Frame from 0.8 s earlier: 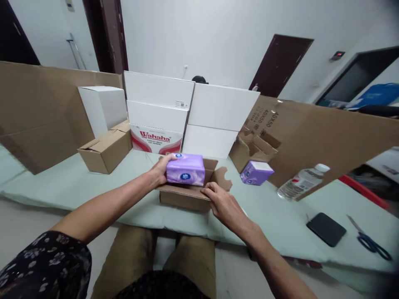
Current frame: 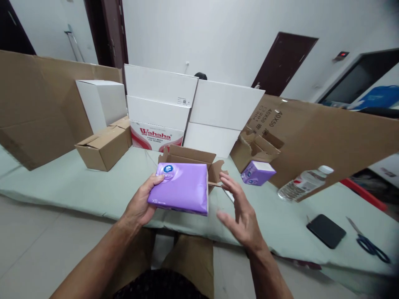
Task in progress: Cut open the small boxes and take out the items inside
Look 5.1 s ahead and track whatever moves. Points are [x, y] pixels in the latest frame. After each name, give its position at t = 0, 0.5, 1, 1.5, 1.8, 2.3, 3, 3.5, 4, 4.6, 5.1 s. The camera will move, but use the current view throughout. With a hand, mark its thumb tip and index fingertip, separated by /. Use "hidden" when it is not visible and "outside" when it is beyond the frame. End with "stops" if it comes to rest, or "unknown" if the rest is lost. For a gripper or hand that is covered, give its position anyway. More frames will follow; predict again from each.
purple tissue pack: [180, 189] [211, 188] [222, 187] [195, 194] [158, 178] [153, 183] [186, 198] [192, 199] [197, 199] [231, 216] [274, 189]
small open cardboard box: [190, 159] [190, 159] [190, 159] [190, 159] [190, 159] [197, 175] [295, 198] [284, 186] [264, 163] stops
left hand: [166, 174]/[167, 176] [178, 183]/[183, 166] [198, 189]/[192, 167] [172, 186]/[174, 170] [140, 178]/[142, 163] [136, 183]/[136, 163] [176, 192]/[175, 181] [181, 191]/[179, 182] [186, 193]/[184, 185] [202, 209]/[200, 197] [198, 224]/[202, 215]
right hand: [213, 207]/[219, 176] [224, 211]/[231, 173] [238, 206]/[245, 179] [216, 229]/[227, 182] [225, 193]/[225, 177] [221, 186]/[214, 184] [307, 216]/[307, 220] [288, 197]/[287, 200] [258, 176]/[272, 166] [244, 220]/[228, 199] [282, 195]/[283, 192]

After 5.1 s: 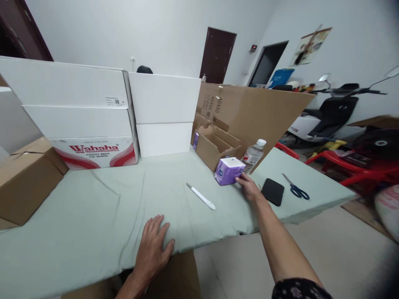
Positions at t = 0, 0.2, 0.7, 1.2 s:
right hand: [236, 175]/[236, 171] [234, 180]/[239, 177] [220, 177]/[227, 176] [216, 180]/[220, 173]

